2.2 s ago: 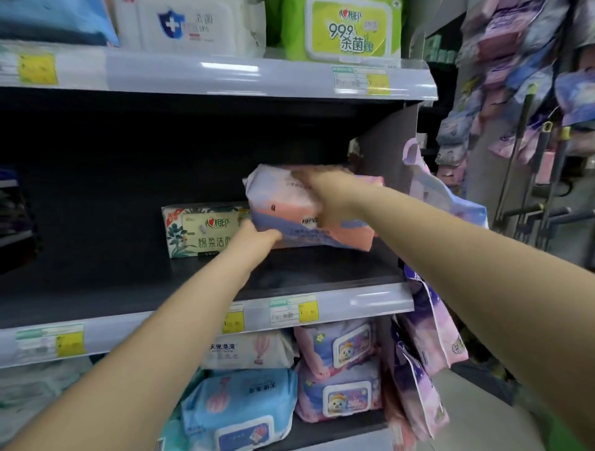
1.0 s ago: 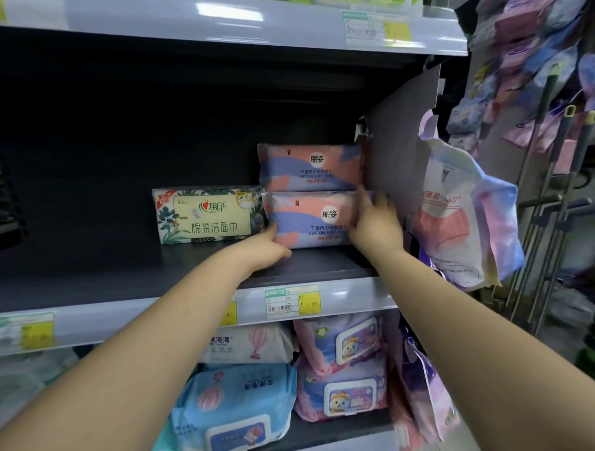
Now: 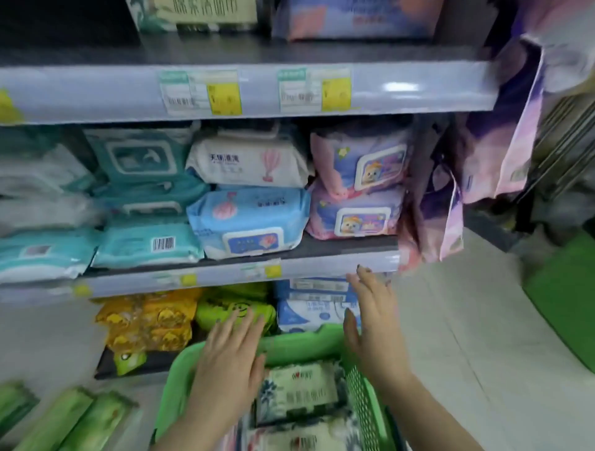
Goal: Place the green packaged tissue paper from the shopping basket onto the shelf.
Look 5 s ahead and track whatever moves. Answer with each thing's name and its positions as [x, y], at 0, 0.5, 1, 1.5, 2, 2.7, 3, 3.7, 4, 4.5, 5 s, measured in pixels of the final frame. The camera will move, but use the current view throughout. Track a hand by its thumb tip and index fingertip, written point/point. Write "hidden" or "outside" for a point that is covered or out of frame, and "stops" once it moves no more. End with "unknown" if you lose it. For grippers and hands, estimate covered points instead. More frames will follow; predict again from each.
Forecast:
pink and blue cotton towel pack: hidden [220, 417] [224, 417] [219, 392] hidden outside outside outside outside outside outside
left hand: [264, 352]/[258, 336] [234, 416]/[196, 391] [246, 415]/[198, 383] [232, 392]/[199, 316] unknown
right hand: [351, 309]/[347, 275] [327, 383]/[323, 351] [324, 386]/[319, 353] [308, 350]/[319, 304] unknown

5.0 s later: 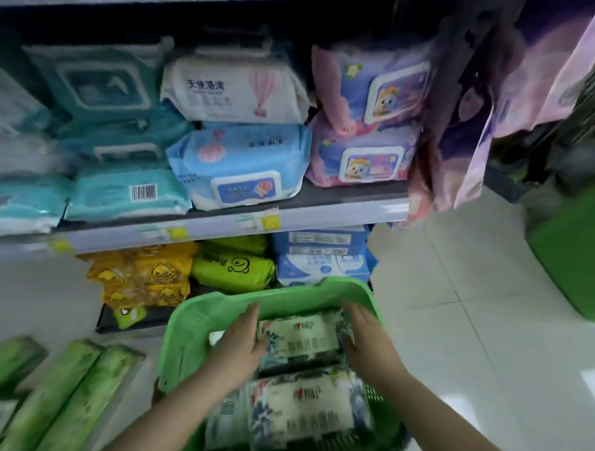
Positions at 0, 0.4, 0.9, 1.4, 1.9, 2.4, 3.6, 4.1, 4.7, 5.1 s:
green leaf-print tissue pack: [310, 407] [307, 410] [289, 338] hidden hidden outside outside outside stops
left hand: [273, 331]/[259, 293] [282, 396]/[281, 393] [238, 333]/[212, 293] unknown
right hand: [343, 331]/[340, 292] [338, 388]/[347, 386] [355, 346]/[345, 306] unknown

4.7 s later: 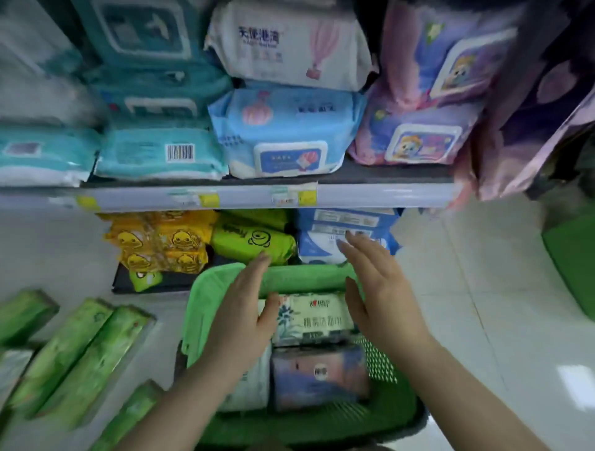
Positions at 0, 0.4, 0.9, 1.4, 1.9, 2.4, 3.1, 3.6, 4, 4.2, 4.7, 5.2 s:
green leaf-print tissue pack: [311, 317] [317, 317] [317, 315] [321, 311] [398, 325] hidden hidden outside outside outside outside outside
left hand: [282, 283]/[276, 246] [283, 341]/[278, 319] [297, 332]/[282, 320] [299, 328]/[282, 308] [348, 366]/[313, 284] unknown
right hand: [352, 277]/[339, 241] [348, 336]/[351, 302] [347, 323]/[351, 316] [352, 329]/[359, 316] [467, 359]/[469, 318] unknown

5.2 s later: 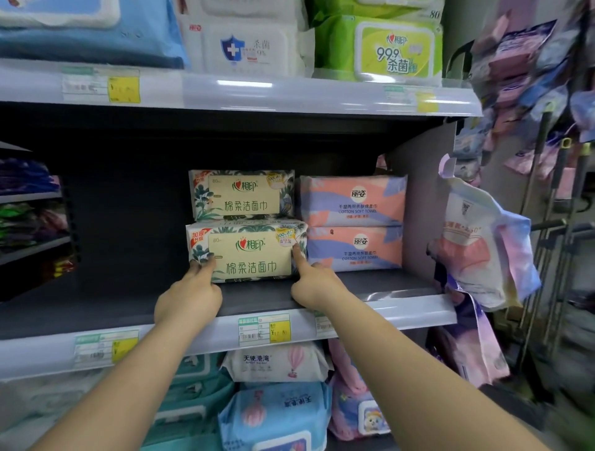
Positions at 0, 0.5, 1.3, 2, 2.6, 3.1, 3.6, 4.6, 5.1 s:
green leaf-print tissue pack: outside outside outside outside outside outside outside [306, 373] [232, 242]
left hand: [205, 279]/[212, 248] [225, 277]/[219, 253] [259, 313]/[248, 297] outside outside outside outside [271, 411]/[344, 359] [182, 284]/[114, 209]
right hand: [301, 284]/[295, 242] [291, 280]/[296, 241] [277, 310]/[287, 270] outside/[293, 427] outside outside outside [421, 382]/[373, 320] [302, 272]/[326, 235]

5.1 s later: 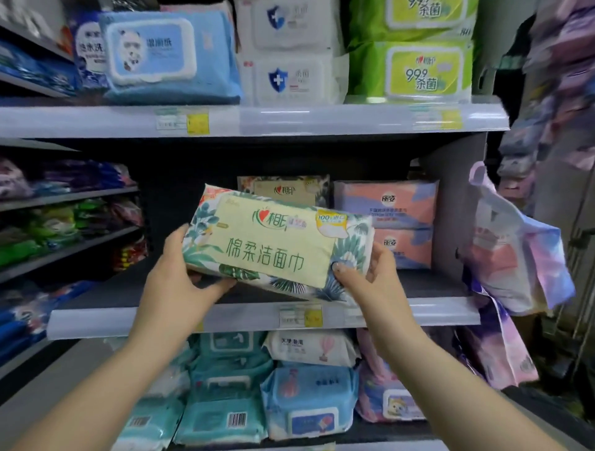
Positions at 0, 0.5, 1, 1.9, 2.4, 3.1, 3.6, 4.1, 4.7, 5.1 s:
green leaf-print tissue pack: [277, 245] [277, 188] [283, 203] hidden hidden hidden [281, 207] stops
pink and blue cotton towel pack: outside outside outside outside outside outside outside [437, 344] [411, 248] [403, 263]
left hand: [238, 274]/[191, 216] [240, 213]/[218, 179] [254, 226]/[227, 199] outside unknown
right hand: [331, 270]/[353, 239] [323, 194]/[327, 184] [324, 214]/[331, 205] outside unknown

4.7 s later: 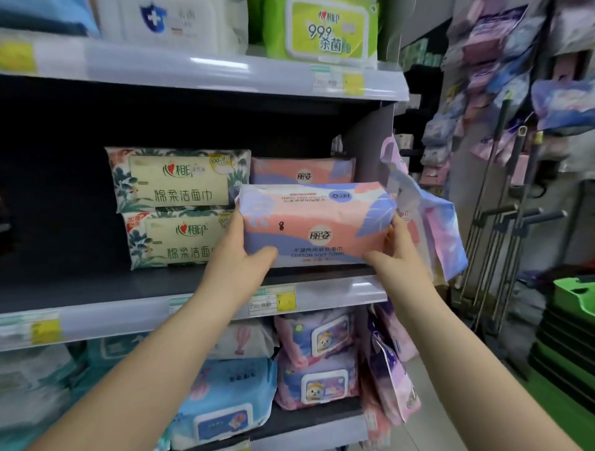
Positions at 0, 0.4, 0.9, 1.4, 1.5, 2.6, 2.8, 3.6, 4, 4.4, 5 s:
pink and blue cotton towel pack: [316, 226] [314, 244] [317, 245] stops
green leaf-print tissue pack: outside outside outside outside outside outside outside outside outside outside [80, 317]
left hand: [270, 246]/[260, 204] [282, 259]/[268, 225] [284, 263]/[275, 230] [273, 384]/[260, 326] [258, 435]/[248, 376] outside outside outside outside outside outside
right hand: [368, 259]/[372, 207] [360, 263]/[364, 222] [356, 252]/[364, 225] [317, 353]/[324, 294] [309, 411]/[308, 349] outside outside outside outside unknown

